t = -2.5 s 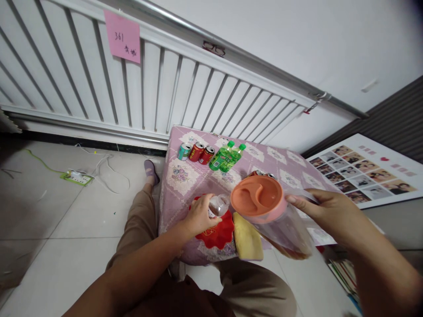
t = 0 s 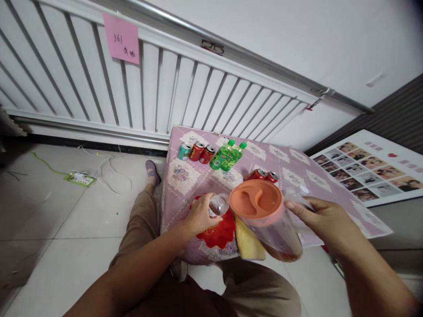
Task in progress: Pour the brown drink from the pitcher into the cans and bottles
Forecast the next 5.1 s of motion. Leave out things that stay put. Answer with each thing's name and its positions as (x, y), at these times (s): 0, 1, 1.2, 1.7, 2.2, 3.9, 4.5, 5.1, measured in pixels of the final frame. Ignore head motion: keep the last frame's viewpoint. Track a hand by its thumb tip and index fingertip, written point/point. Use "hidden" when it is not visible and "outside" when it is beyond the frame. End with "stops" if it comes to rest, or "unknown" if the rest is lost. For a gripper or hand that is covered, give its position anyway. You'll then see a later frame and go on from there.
clear pitcher with orange lid: (267, 218) (279, 213) (280, 202) (259, 188) (254, 187) stops
white bottle cap: hidden hidden (279, 231) hidden hidden (234, 200) (225, 200) (225, 199)
right hand: (282, 200)/(286, 210) (303, 210)/(302, 224) (303, 205)/(303, 218) (272, 194)/(268, 203) (271, 199)/(263, 196) (234, 204)/(232, 192) (224, 203)/(222, 193) (220, 202)/(225, 190)

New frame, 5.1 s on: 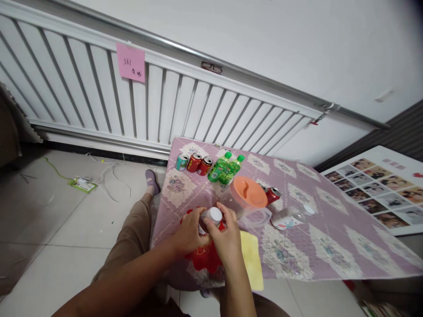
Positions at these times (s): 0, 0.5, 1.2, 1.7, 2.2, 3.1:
right hand: (207, 217)/(215, 204) (212, 217)/(214, 208) (213, 221)/(215, 206) (217, 220)/(220, 209) (215, 219)/(219, 206) (212, 222)/(218, 208)

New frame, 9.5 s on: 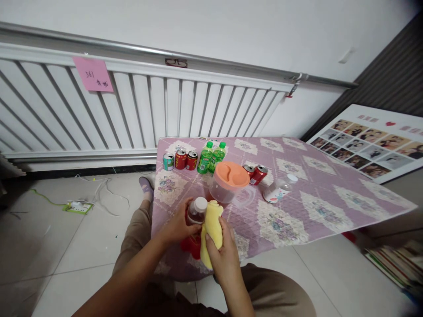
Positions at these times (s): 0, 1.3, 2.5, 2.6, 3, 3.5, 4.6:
clear plastic bottle with white label: (197, 212) (197, 213) (195, 211) (196, 211) (191, 218) (195, 207) (195, 211)
yellow cloth: (211, 231) (212, 231) (219, 233) (222, 230) (198, 204) (194, 233) (208, 233)
right hand: (209, 234)/(217, 217) (210, 235)/(216, 217) (225, 246)/(222, 224) (225, 242)/(223, 220) (206, 219)/(195, 202) (209, 251)/(194, 234) (209, 232)/(214, 216)

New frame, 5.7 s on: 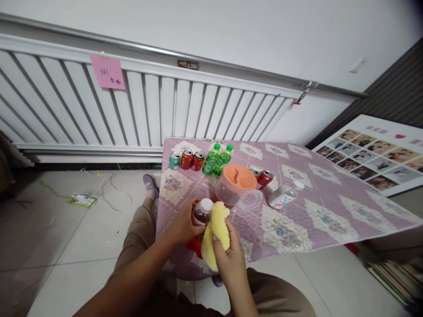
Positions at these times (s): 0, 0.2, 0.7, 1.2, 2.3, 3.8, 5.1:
clear plastic bottle with white label: (202, 213) (202, 213) (204, 215) (207, 216) (203, 215) (224, 237) (303, 219)
white bottle cap: (206, 204) (206, 204) (206, 204) (207, 197) (200, 199) (224, 223) (316, 209)
yellow cloth: (215, 233) (216, 234) (224, 231) hidden (254, 248) (247, 250) (247, 250)
left hand: (206, 228)/(198, 199) (202, 230)/(206, 202) (202, 229)/(204, 203) (207, 232)/(208, 198) (206, 225)/(199, 200) (226, 252)/(224, 217) (173, 214)/(171, 211)
right hand: (216, 234)/(222, 218) (216, 235)/(222, 219) (226, 237)/(230, 218) unknown

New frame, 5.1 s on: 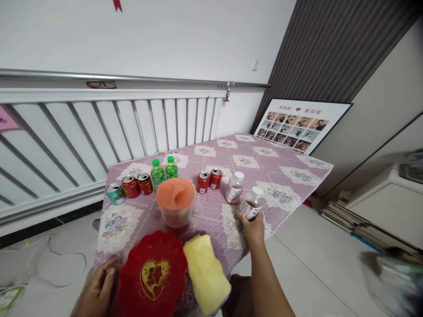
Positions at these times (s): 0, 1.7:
right hand: (239, 211)/(250, 208) (234, 177)/(240, 175)

